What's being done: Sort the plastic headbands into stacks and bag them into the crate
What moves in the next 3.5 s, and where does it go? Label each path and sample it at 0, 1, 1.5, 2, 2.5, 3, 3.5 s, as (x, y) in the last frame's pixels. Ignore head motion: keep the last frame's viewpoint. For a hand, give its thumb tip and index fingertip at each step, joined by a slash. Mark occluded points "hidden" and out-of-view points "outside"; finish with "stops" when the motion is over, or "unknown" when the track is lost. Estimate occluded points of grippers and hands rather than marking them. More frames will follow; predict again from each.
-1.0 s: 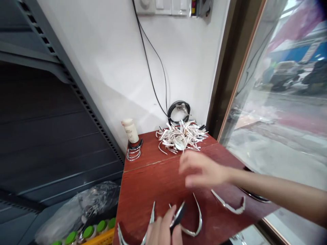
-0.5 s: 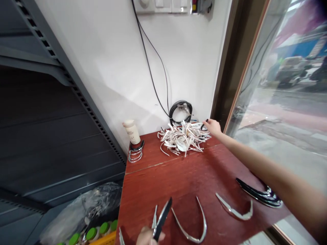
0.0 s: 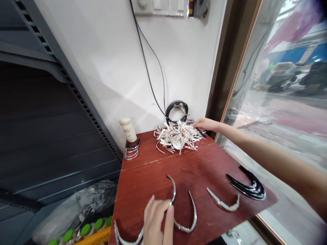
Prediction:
black curved headband: (173, 193) (175, 179) (167, 194) (167, 187) (203, 160) (234, 175) (237, 175)
black curved headband: (200, 131) (165, 186) (165, 186) (166, 185) (203, 159) (234, 174) (237, 173)
left hand: (175, 206)/(178, 203) (175, 191)/(179, 188) (127, 237)/(133, 228) unknown
right hand: (188, 126)/(194, 130) (174, 173)/(173, 180) (170, 195)/(170, 190) (171, 189)/(169, 189) (211, 162)/(210, 164) (245, 174)/(244, 177) (252, 182)/(250, 185)

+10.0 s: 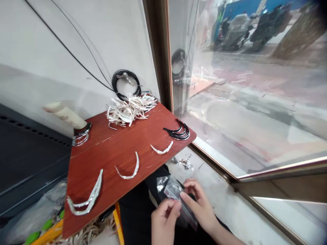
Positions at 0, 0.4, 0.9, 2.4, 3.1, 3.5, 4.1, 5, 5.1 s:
stack of black headbands: (178, 133) (178, 133) (178, 133) (180, 134) (180, 137) (181, 138) (183, 139) (187, 139) (186, 139)
small clear plastic bag: (176, 197) (175, 180) (196, 177) (189, 169) (190, 173) (187, 171) (184, 166) (151, 223) (141, 241)
left hand: (179, 202)/(179, 213) (190, 174)/(184, 186) (195, 170)/(194, 169) (189, 174)/(194, 172) (189, 171)/(196, 169) (193, 170)/(192, 165) (187, 171)/(191, 164) unknown
right hand: (183, 194)/(186, 194) (192, 184)/(190, 181) (200, 145)/(198, 144) (183, 138)/(182, 136) (186, 147)/(181, 137) (186, 146)/(184, 143) (185, 146)/(185, 144) (188, 146)/(182, 143) (188, 146)/(182, 142)

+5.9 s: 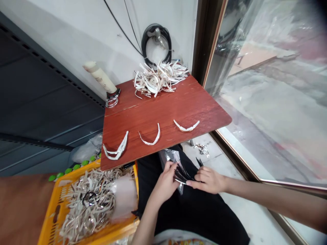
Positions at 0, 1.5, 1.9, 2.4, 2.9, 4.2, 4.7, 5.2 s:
stack of black headbands: (187, 175) (188, 171) (187, 167) (183, 182) (169, 186) hidden hidden hidden
small clear plastic bag: (172, 165) (172, 164) (172, 168) (174, 176) (166, 187) hidden hidden hidden
left hand: (179, 179)/(182, 163) (176, 167)/(177, 157) (177, 170)/(179, 159) (177, 174)/(179, 163) (177, 198)/(159, 175) unknown
right hand: (195, 184)/(187, 184) (194, 162)/(197, 166) (187, 163)/(188, 166) (184, 189)/(180, 178) (179, 198)/(178, 180) (153, 228)/(156, 221) (150, 203)/(151, 202) (174, 112)/(173, 110)

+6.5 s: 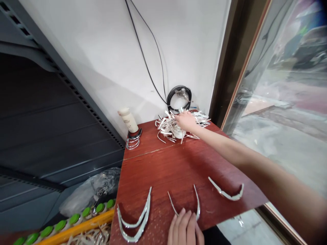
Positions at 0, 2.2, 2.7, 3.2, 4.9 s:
thin black headband: hidden (194, 167) (190, 171) (252, 163) (248, 185)

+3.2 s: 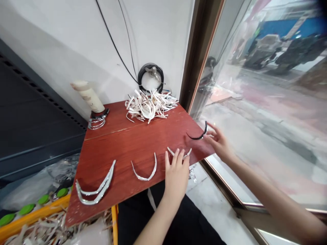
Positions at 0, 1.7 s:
thin black headband: (200, 136) (192, 149)
right hand: (204, 135)/(204, 125) (137, 75)/(134, 75)

